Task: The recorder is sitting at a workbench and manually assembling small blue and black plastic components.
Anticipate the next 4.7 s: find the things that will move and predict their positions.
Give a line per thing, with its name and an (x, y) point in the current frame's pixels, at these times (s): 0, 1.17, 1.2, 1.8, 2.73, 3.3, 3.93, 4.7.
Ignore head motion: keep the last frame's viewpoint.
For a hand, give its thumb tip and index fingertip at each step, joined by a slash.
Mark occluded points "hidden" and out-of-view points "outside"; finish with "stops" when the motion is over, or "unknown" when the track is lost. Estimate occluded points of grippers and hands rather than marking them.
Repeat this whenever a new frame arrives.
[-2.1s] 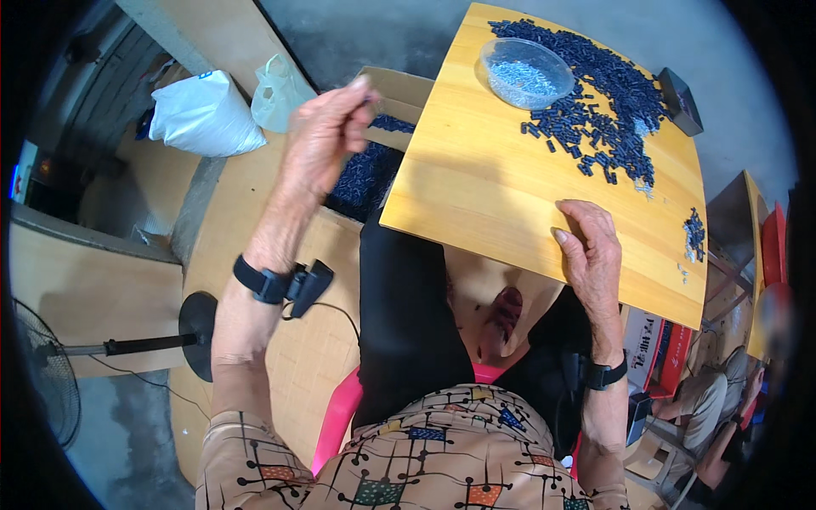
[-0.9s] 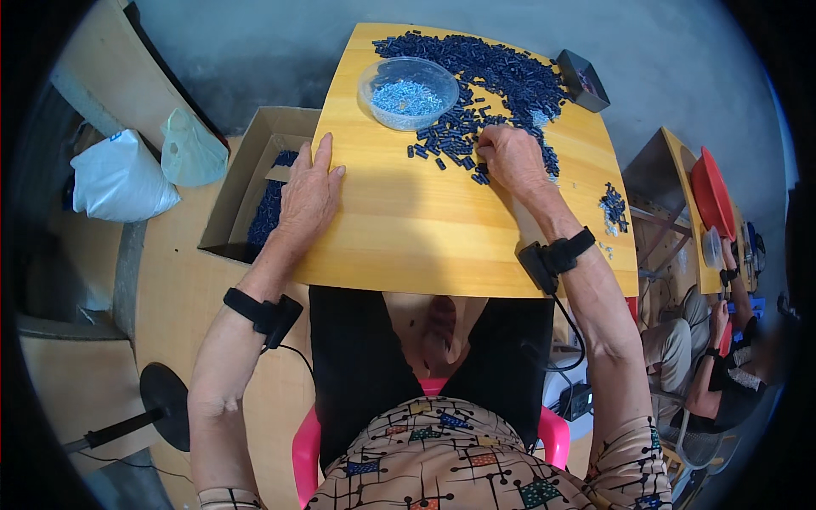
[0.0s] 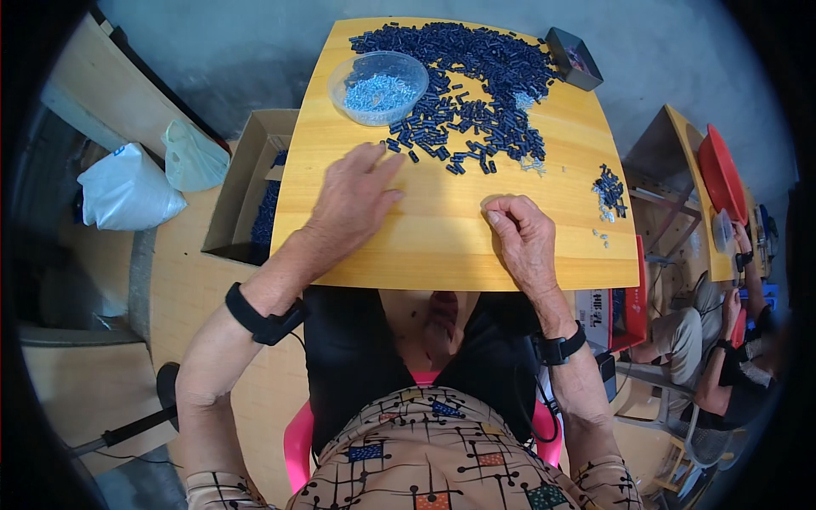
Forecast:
left hand: (388, 191)/(397, 154) (456, 170)/(449, 143) (457, 169)/(449, 143) (455, 164)/(453, 147) (445, 161)/(448, 153) (430, 148)/(441, 141) (428, 147)/(434, 140) (439, 167)/(439, 155)
right hand: (493, 214)/(494, 211) (488, 207)/(492, 205) (488, 207)/(492, 205) (486, 202)/(489, 199) (486, 203)/(489, 198) (487, 202)/(489, 199) (489, 200)/(488, 197) (492, 197)/(493, 190)

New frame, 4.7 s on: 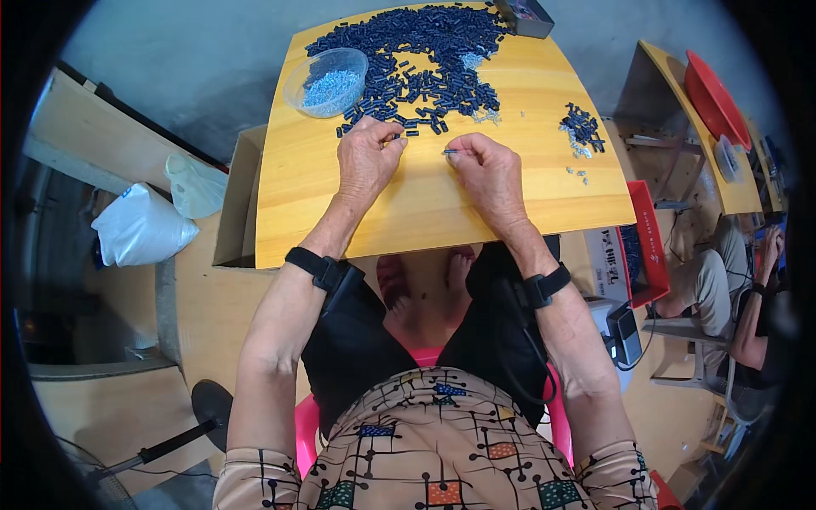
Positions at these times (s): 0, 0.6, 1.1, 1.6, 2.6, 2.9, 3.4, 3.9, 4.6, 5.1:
dark blue plastic sleeve: hidden hidden (405, 142) (416, 136) (443, 159) (445, 168) (475, 188) (475, 190) (477, 199) (475, 204)
dark blue plastic piece with tip: (450, 152) (450, 151) (448, 151) (450, 149) (459, 157) (447, 176) (471, 192) (459, 195) (457, 206) (444, 221)
left hand: (399, 140)/(397, 129) (403, 140)/(404, 127) (406, 147)/(403, 135) (408, 139)/(408, 137) (436, 165)/(444, 156) (438, 179)/(448, 161) (470, 198)/(477, 180) (468, 199)/(475, 184) (465, 203)/(475, 186) (458, 206)/(467, 191)
right hand: (454, 157)/(454, 150) (457, 157)/(458, 155) (457, 157)/(459, 155) (464, 154)/(464, 149) (477, 169)/(477, 157) (471, 189)/(474, 171) (498, 201)/(504, 188) (499, 204)/(504, 194) (497, 212)/(504, 190) (489, 223)/(497, 206)

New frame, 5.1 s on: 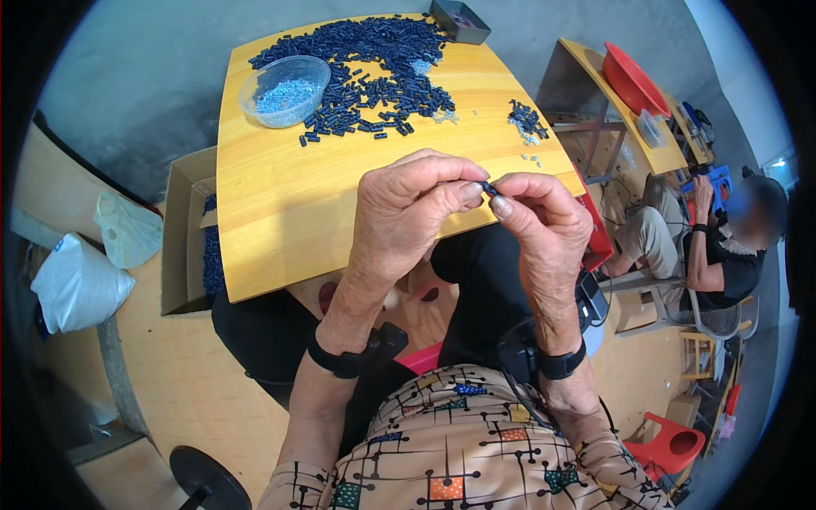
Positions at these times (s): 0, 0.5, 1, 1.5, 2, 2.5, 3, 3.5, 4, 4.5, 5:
dark blue plastic sleeve: (483, 185) (484, 192) (478, 181) (412, 159) (413, 162) (419, 165) (421, 159) (448, 159) (469, 173) (474, 182) (484, 193)
dark blue plastic piece with tip: (492, 191) (494, 198) (498, 189) (427, 150) (427, 132) (427, 132) hidden hidden hidden hidden hidden
tiny grey-blue insert: hidden hidden hidden hidden hidden (454, 122) (465, 132) (481, 157) (482, 172) (484, 183) (493, 192)
left hand: (467, 189)/(474, 174) (472, 191)/(479, 181) (471, 189)/(474, 173) (405, 162)/(407, 156) (406, 164)/(410, 159) (413, 166)/(416, 162) (413, 158)/(418, 152) (439, 159)/(444, 149) (457, 174)/(463, 162) (464, 182)/(470, 169) (475, 190)/(481, 179)
right hand: (498, 199)/(504, 183) (490, 205)/(497, 189) (499, 196)/(501, 185) (434, 155)/(436, 151) (477, 125)/(478, 124) (459, 124)/(464, 124) (465, 133)/(465, 137) (488, 155)/(474, 144) (498, 166)/(477, 150) (495, 181)/(480, 161) (502, 187)/(491, 168)

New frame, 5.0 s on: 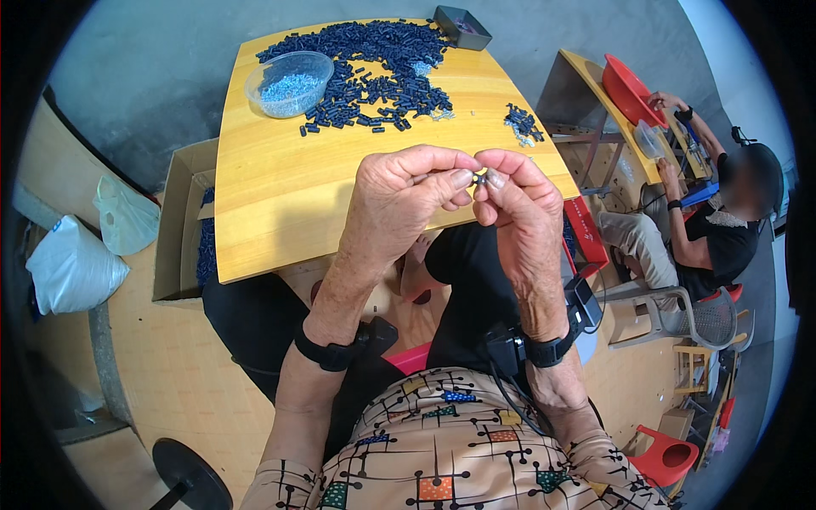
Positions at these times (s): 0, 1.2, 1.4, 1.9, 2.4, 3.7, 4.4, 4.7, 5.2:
dark blue plastic sleeve: (474, 178) (487, 189) (488, 187) (489, 183) (492, 188) (494, 196) (490, 184) (482, 178) (481, 181)
left hand: (465, 175)/(472, 165) (479, 187)/(487, 177) (477, 183)/(486, 178) (477, 179)/(485, 173) (484, 183)/(489, 174) (484, 178)/(495, 193) (474, 173)/(483, 190) (466, 161)/(476, 185) (467, 169)/(478, 182)
right hand: (492, 174)/(482, 156) (514, 180)/(494, 167) (505, 182)/(491, 170) (504, 181)/(492, 166) (501, 188)/(486, 172) (490, 202)/(488, 172) (489, 188)/(478, 168) (485, 183)/(475, 163) (484, 183)/(475, 163)

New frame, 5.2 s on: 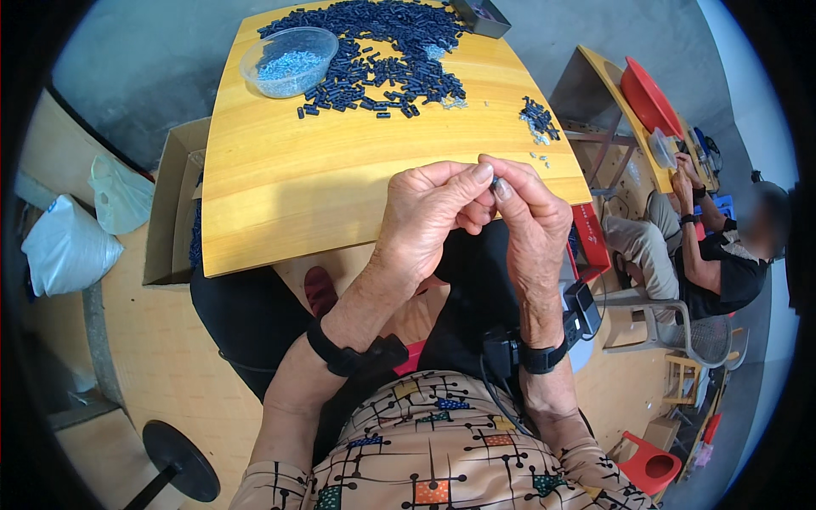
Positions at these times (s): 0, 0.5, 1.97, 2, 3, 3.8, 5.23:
dark blue plastic sleeve: (495, 182) (487, 182) (385, 117) (383, 116) (349, 120) (364, 125) (387, 133)
tiny grey-blue insert: hidden hidden (387, 115) (386, 115) (351, 118) (366, 123) (389, 131)
left hand: (480, 168)/(491, 183) (475, 169)/(484, 186) (369, 109)/(385, 123) (367, 108)/(384, 122) (331, 110)/(351, 124) (348, 116)/(363, 129) (375, 125)/(386, 134)
right hand: (497, 184)/(489, 161) (493, 185)/(485, 162) (458, 115)/(457, 108) (458, 114)/(456, 108) (451, 117)/(449, 109) (444, 116)/(445, 111) (446, 122)/(447, 121)

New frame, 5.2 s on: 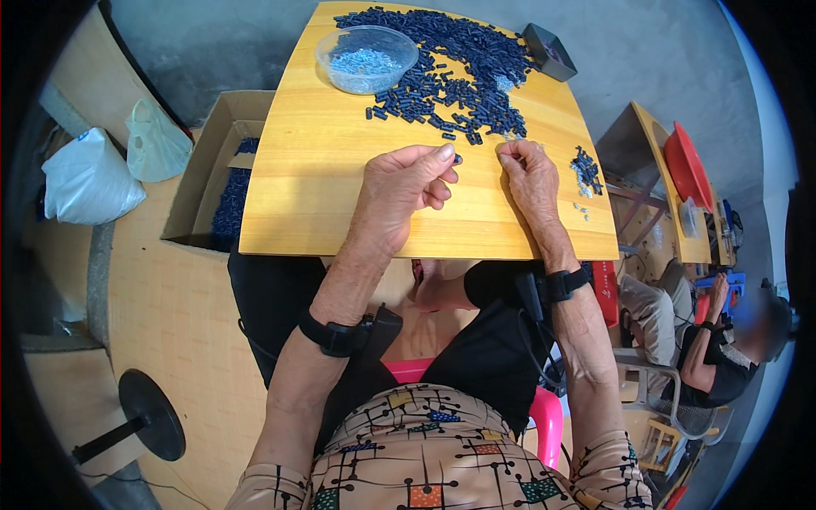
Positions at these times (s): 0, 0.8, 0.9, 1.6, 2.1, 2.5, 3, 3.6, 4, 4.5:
dark blue plastic sleeve: (456, 159) (456, 157) (453, 157) (426, 135) (433, 137) (432, 140) (423, 140) (403, 134) stops
tiny grey-blue insert: (459, 158) (459, 157) (456, 157) hidden hidden hidden (426, 140) (406, 134) stops
left hand: (448, 149)/(454, 159) (447, 146)/(455, 161) (446, 146)/(454, 160) (413, 124)/(427, 137) (419, 129)/(432, 142) (420, 131)/(431, 143) (412, 130)/(424, 144) (389, 126)/(403, 136) (392, 127)/(408, 138) (395, 125)/(411, 140)
right hand: (503, 157)/(505, 156) (507, 154)/(509, 147) (508, 154)/(510, 147) (484, 145)/(485, 134) (490, 144)/(492, 140) (491, 150)/(489, 148) (485, 148)/(489, 143) (513, 116)/(511, 114) (482, 104)/(481, 100) (474, 87)/(474, 91)

